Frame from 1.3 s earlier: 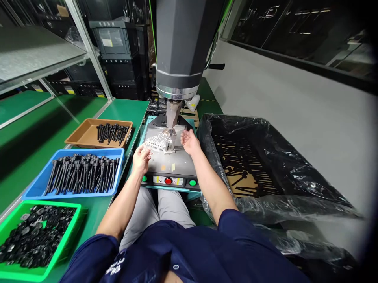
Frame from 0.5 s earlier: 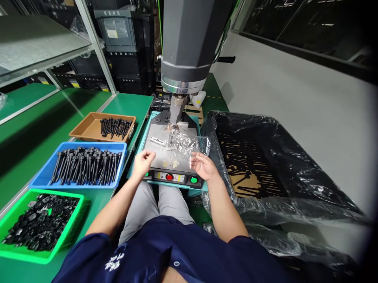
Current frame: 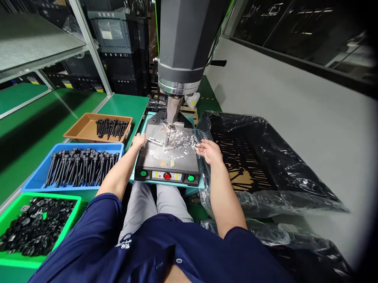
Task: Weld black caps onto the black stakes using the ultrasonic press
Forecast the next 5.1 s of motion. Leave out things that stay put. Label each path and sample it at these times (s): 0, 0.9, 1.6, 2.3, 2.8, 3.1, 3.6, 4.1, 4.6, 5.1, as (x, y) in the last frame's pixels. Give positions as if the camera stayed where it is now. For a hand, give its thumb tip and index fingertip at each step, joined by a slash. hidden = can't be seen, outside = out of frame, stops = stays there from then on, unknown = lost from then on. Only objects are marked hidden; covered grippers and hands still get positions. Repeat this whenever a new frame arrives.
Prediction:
clear plastic film: (174, 140) (177, 136) (179, 137) (162, 156) (164, 141) (161, 138) (163, 140) stops
left hand: (145, 133)/(142, 134) (158, 168)/(156, 168) (146, 157)/(152, 159) (160, 200)/(158, 200) (153, 161)/(154, 159) (152, 136)/(149, 133) (154, 134)/(150, 134) (154, 135)/(149, 136) (153, 141)/(148, 142) (152, 137)/(149, 138)

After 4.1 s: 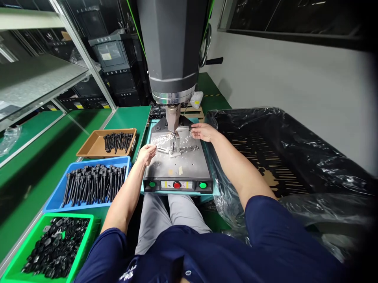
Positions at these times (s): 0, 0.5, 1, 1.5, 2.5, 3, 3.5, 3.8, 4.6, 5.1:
left hand: (157, 145)/(153, 147) (157, 152)/(153, 153) (155, 147)/(154, 149) (158, 136)/(155, 137) (155, 137)/(152, 137) (141, 164)/(139, 162) (152, 189)/(144, 180) (152, 185)/(145, 179) (152, 184)/(145, 179) (148, 179)/(144, 173)
right hand: (192, 130)/(192, 126) (190, 134)/(190, 130) (189, 132)/(191, 131) (188, 129)/(190, 127) (188, 129)/(191, 129) (211, 152)/(213, 150) (205, 189)/(214, 180) (205, 186)/(214, 178) (205, 186)/(213, 178) (206, 173)/(213, 166)

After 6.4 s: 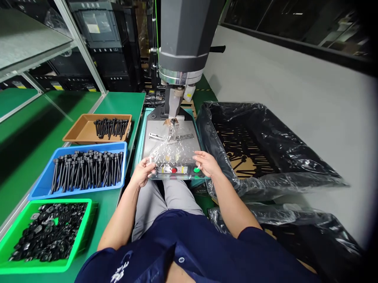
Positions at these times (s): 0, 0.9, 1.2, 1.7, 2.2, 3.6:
clear plastic film: (174, 156) (173, 166) (172, 170) (171, 174) (174, 172) (176, 172)
black stake with cap: (172, 128) (172, 128) (172, 128) (172, 126) (180, 136) (156, 172)
left hand: (157, 164)/(153, 158) (160, 168)/(155, 161) (158, 169)/(151, 159) (151, 173)/(146, 164) (158, 162)/(154, 153) (143, 174)/(144, 172)
right hand: (193, 157)/(195, 153) (195, 157)/(196, 153) (183, 131)/(182, 127) (172, 121)/(172, 119) (173, 137)/(175, 131) (159, 160)/(158, 147)

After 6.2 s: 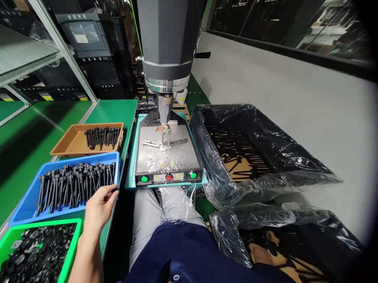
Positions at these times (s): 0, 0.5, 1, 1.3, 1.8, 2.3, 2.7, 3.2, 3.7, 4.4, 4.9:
black stake with cap: hidden hidden (280, 186) (185, 176) (156, 180) (157, 178) (157, 174) (166, 136) stops
left hand: (117, 192)/(117, 186) (140, 190)/(141, 188) (149, 187)/(148, 180) (145, 184)/(143, 179) (150, 182)/(146, 178) (152, 180)/(150, 177) (155, 181)/(155, 171) (151, 184)/(151, 176) (153, 188)/(154, 183) (153, 188)/(153, 185) (144, 171)/(143, 169)

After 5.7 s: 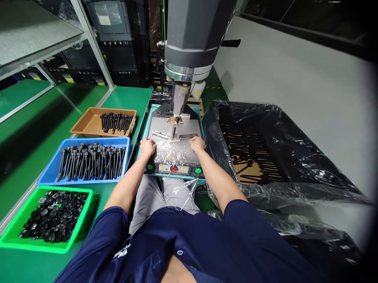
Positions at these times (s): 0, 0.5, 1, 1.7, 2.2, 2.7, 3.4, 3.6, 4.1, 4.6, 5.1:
clear plastic film: (176, 163) (177, 157) (176, 138) (177, 138) (177, 139) (176, 140) (182, 140) (183, 140) (181, 141) (180, 141) (177, 133)
left hand: (155, 145)/(155, 144) (156, 141)/(152, 136) (156, 134)/(152, 130) (162, 130)/(156, 126) (160, 123)/(155, 119) unknown
right hand: (191, 142)/(190, 141) (190, 131)/(195, 130) (194, 116)/(197, 112) (199, 111)/(202, 109) (197, 113)/(200, 111) (196, 115)/(198, 114) (196, 115)/(198, 115) (201, 115)/(202, 114) (181, 118)/(176, 116) (179, 120)/(174, 117) (188, 121)/(184, 116)

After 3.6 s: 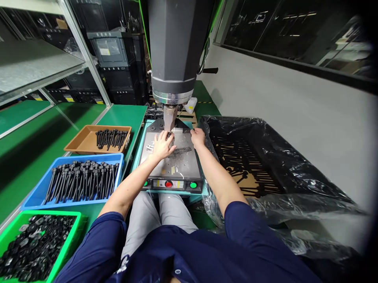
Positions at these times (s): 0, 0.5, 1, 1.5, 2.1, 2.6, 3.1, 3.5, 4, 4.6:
clear plastic film: (175, 155) (172, 156) (172, 156) (167, 150) (167, 150) (167, 150) (167, 150) (167, 150) (167, 150) (166, 166)
left hand: (176, 146)/(175, 135) (173, 147)/(174, 136) (171, 148)/(172, 137) (168, 150)/(168, 141) (145, 184)/(134, 174) (145, 183)/(137, 174) (144, 183)/(137, 174) (143, 181)/(135, 172) (153, 172)/(150, 162) (148, 177)/(144, 169)
right hand: (192, 131)/(193, 129) (172, 134)/(168, 132) (171, 136)/(167, 133) (179, 137)/(175, 133) (197, 186)/(205, 178) (194, 185)/(203, 177) (194, 185)/(202, 177) (195, 185)/(203, 176) (188, 172)/(190, 171) (194, 180)/(198, 178)

